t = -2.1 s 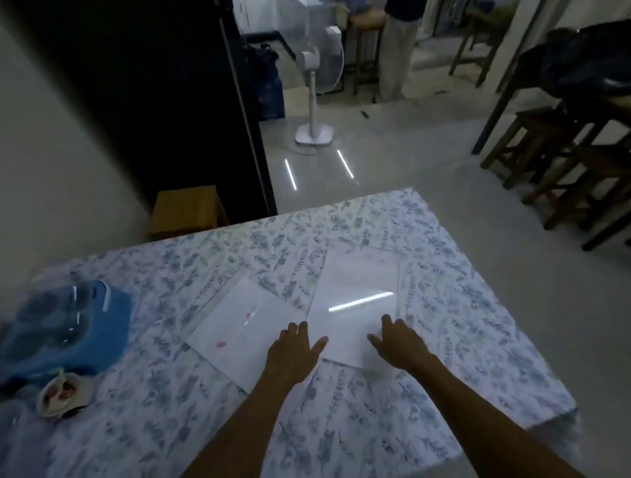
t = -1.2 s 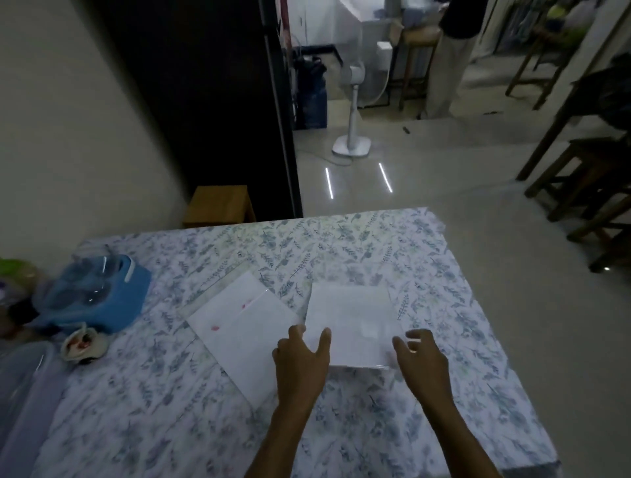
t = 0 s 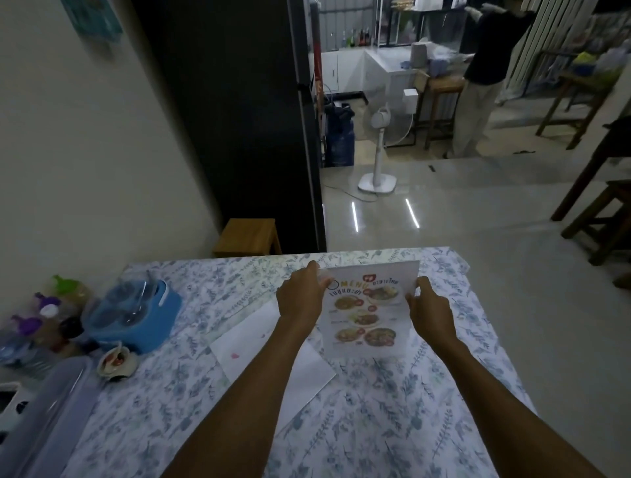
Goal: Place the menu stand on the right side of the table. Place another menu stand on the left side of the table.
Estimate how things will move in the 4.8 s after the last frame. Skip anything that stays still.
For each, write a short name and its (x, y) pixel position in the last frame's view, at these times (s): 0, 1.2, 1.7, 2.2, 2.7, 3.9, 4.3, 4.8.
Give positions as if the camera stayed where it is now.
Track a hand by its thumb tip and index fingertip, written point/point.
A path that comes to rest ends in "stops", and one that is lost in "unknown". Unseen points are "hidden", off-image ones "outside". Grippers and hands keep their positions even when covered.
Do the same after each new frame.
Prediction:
Chinese food menu stand: (264, 357) (264, 357) (264, 357) (262, 368) (247, 374) (232, 335) (238, 324) (244, 318)
left hand: (331, 273)/(317, 274) (307, 298)/(292, 277) (245, 379)/(229, 362) (243, 403)/(228, 384) (217, 402)/(204, 392) (168, 313)/(169, 307) (165, 289)/(170, 296) (177, 278)/(186, 273)
right hand: (409, 294)/(414, 291) (379, 331)/(383, 327) (309, 375)/(314, 366) (302, 390)/(322, 372) (273, 410)/(298, 400) (260, 301)/(261, 320) (260, 279)/(265, 286) (262, 268)/(264, 276)

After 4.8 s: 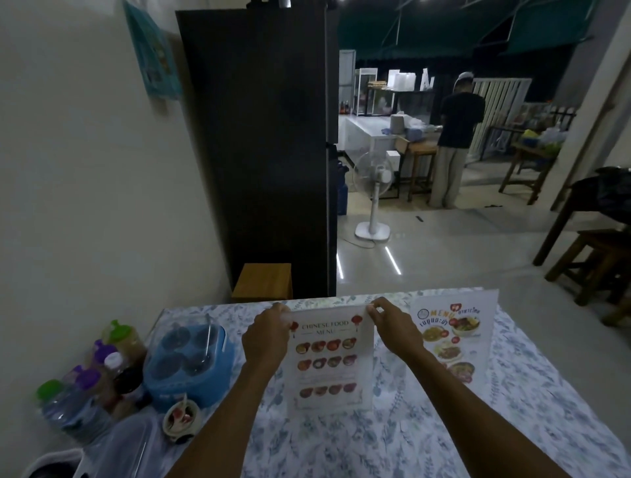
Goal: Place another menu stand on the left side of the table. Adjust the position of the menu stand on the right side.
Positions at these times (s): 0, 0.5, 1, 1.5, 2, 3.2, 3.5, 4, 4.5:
Thai food menu stand: (454, 341) (454, 341) (454, 341) (454, 341) (454, 341) (478, 298) (481, 264) (466, 257) (458, 263)
left hand: (284, 316)/(289, 311) (294, 314)/(292, 304) (320, 312)/(313, 304) (427, 363)/(421, 359) (425, 365)/(395, 341) (446, 319)/(430, 307) (458, 282)/(441, 275) (455, 269)/(439, 268) (445, 279)/(432, 279)
right hand: (368, 304)/(368, 313) (370, 311)/(369, 306) (384, 325)/(388, 316) (457, 357)/(457, 353) (487, 358)/(496, 356) (511, 334)/(522, 333) (513, 292)/(519, 291) (494, 275)/(500, 278) (489, 283)/(495, 284)

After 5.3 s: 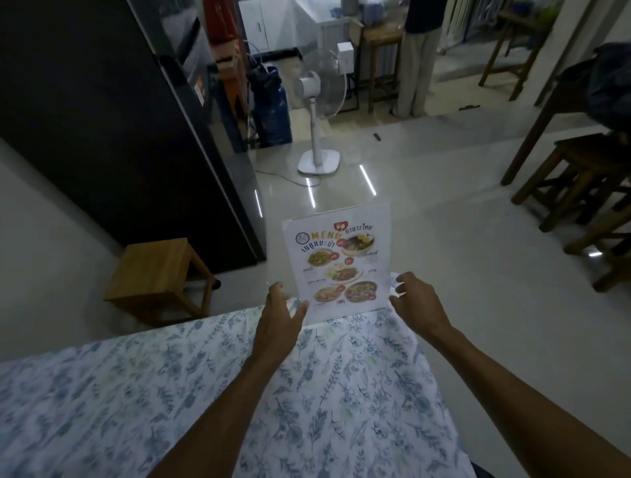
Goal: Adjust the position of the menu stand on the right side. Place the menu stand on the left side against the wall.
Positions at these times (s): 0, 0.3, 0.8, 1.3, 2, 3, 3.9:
left hand: (306, 299)/(281, 281) (286, 325)/(262, 303) outside outside outside outside outside
right hand: (390, 296)/(398, 283) (381, 318)/(391, 301) outside/(216, 455) outside outside outside outside

